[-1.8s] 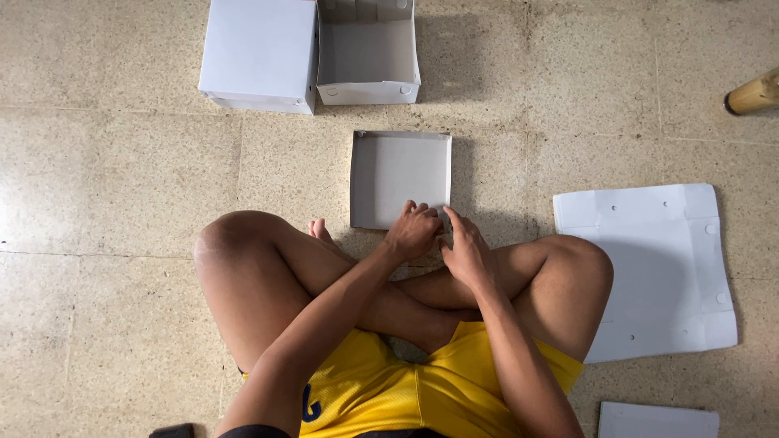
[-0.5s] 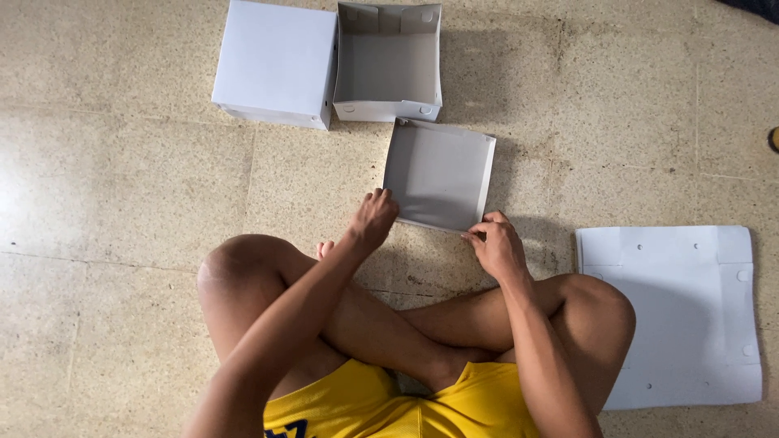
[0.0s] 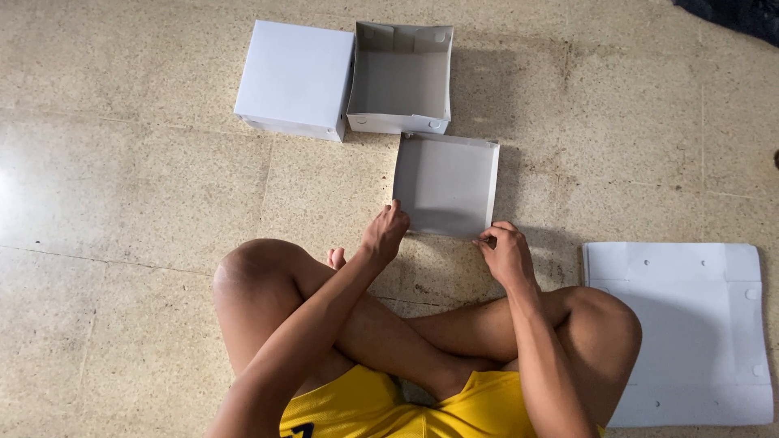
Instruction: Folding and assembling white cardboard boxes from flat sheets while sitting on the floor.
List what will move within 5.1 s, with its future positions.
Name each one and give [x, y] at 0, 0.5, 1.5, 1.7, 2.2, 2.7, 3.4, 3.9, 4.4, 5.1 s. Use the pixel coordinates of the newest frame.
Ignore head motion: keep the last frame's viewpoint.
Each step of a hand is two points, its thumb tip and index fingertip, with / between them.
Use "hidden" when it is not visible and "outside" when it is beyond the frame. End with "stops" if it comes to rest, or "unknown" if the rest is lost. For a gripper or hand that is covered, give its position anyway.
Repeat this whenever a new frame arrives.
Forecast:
left hand: [388, 230]/[395, 224] [389, 230]/[399, 216] [391, 232]/[386, 221] [385, 229]/[389, 223] [393, 230]/[390, 201] [388, 216]/[380, 209] [384, 226]/[387, 216] [380, 235]/[382, 228] stops
right hand: [479, 244]/[483, 241] [478, 247]/[486, 235] [474, 246]/[490, 229] [476, 244]/[482, 230] [471, 243]/[486, 221] [486, 228]/[499, 223] [481, 239]/[490, 223] [477, 241]/[479, 230] [482, 244]/[490, 238] [485, 249]/[488, 243]

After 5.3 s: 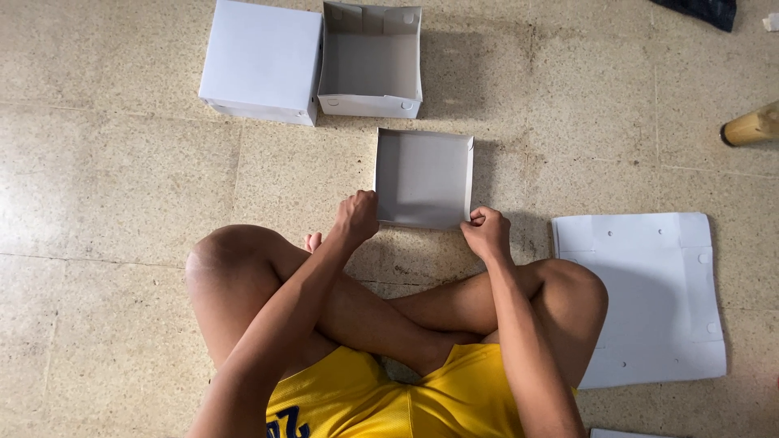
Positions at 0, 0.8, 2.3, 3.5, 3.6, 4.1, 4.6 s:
shallow white cardboard lid: [424, 178] [421, 175] [424, 172] [405, 184] [406, 186] [429, 171] [429, 170]
left hand: [369, 219]/[368, 213] [368, 219]/[372, 213] [379, 216]/[375, 200] [366, 202]/[357, 193] [371, 203]/[359, 187] [381, 227]/[385, 216] [383, 215]/[386, 211]
right hand: [465, 226]/[467, 221] [457, 226]/[461, 211] [457, 228]/[463, 210] [459, 224]/[461, 206] [457, 226]/[457, 219] [465, 228]/[465, 226] [468, 227]/[466, 226]

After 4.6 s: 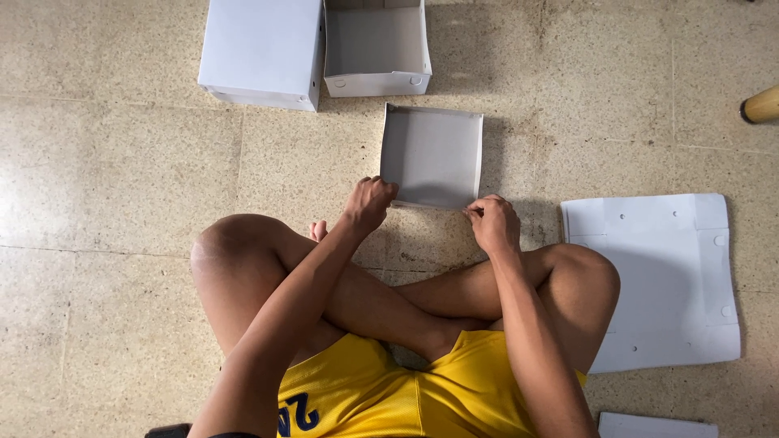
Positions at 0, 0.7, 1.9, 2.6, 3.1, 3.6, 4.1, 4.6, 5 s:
shallow white cardboard lid: [432, 156] [434, 153] [430, 152] [429, 153] [430, 153] [430, 154] [433, 158] [455, 170] [465, 170]
left hand: [385, 202]/[388, 198] [373, 198]/[385, 188] [373, 198]/[379, 193] [373, 205]/[378, 188] [379, 206]/[376, 194] [378, 204]/[373, 196] [386, 205]/[380, 193] [398, 162]/[390, 151] [397, 111]/[410, 87]
right hand: [472, 213]/[470, 212] [470, 213]/[470, 210] [467, 212]/[469, 209] [467, 213]/[469, 203] [462, 211]/[472, 194] [460, 212]/[474, 196] [462, 208]/[477, 199] [493, 210]/[499, 202] [515, 184]/[502, 192]

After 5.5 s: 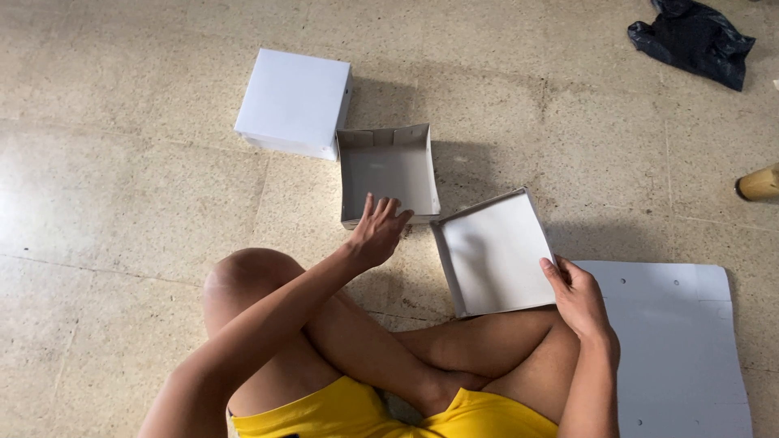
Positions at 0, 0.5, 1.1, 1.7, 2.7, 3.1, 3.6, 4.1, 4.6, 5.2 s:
shallow white cardboard lid: [497, 253] [515, 159] [404, 128] [421, 174] [426, 181] [416, 192] [370, 189] [362, 191] [371, 190] [387, 225]
deep white cardboard box base: [388, 176] [401, 186] [412, 193] [422, 199] [428, 202] [444, 217] [429, 215] [422, 212] [408, 203] [420, 234]
left hand: [386, 236]/[403, 215] [375, 238]/[384, 232] [385, 234]/[363, 192] [389, 234]/[369, 175] [418, 245]/[389, 204] [416, 249]/[418, 203] [359, 227]/[361, 205] [349, 223]/[352, 200] [362, 229]/[368, 206] [362, 222]/[387, 207]
right hand: [545, 262]/[543, 261] [549, 179]/[555, 163] [427, 147]/[421, 125] [420, 233]/[424, 211] [440, 235]/[467, 214] [417, 251]/[454, 219] [408, 250]/[437, 228] [392, 233]/[415, 211] [385, 231]/[397, 208] [407, 235]/[420, 220]

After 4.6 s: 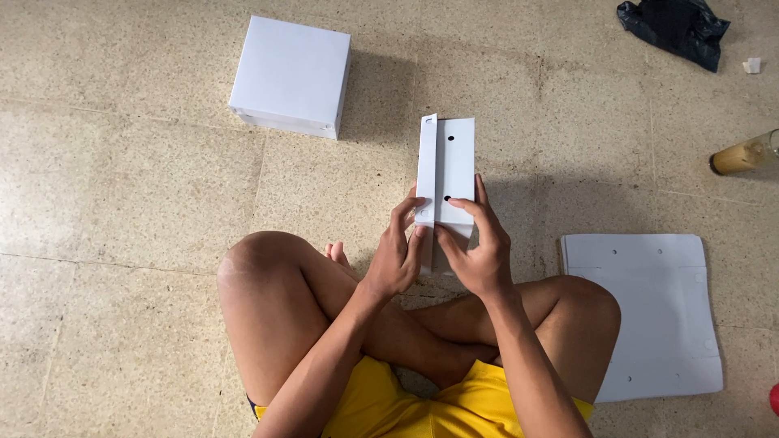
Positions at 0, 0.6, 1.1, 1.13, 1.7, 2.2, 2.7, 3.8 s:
shallow white cardboard lid: [426, 183] [434, 217] [449, 185] [448, 195] [423, 211] [414, 212] [419, 208] [438, 191]
deep white cardboard box base: [452, 195] [460, 227] [486, 196] [486, 201] [451, 228] [448, 228] [443, 227] [460, 205]
left hand: [419, 222]/[422, 199] [419, 216]/[432, 199] [435, 248]/[437, 187] [438, 254]/[438, 192] [427, 226]/[427, 186] [409, 222]/[418, 187] [421, 224]/[426, 188] [423, 216]/[421, 176]
right hand: [440, 225]/[451, 200] [457, 227]/[460, 212] [503, 220]/[497, 189] [499, 220]/[498, 190] [447, 232]/[494, 187] [447, 227]/[471, 202] [435, 230]/[457, 200] [474, 234]/[490, 191]

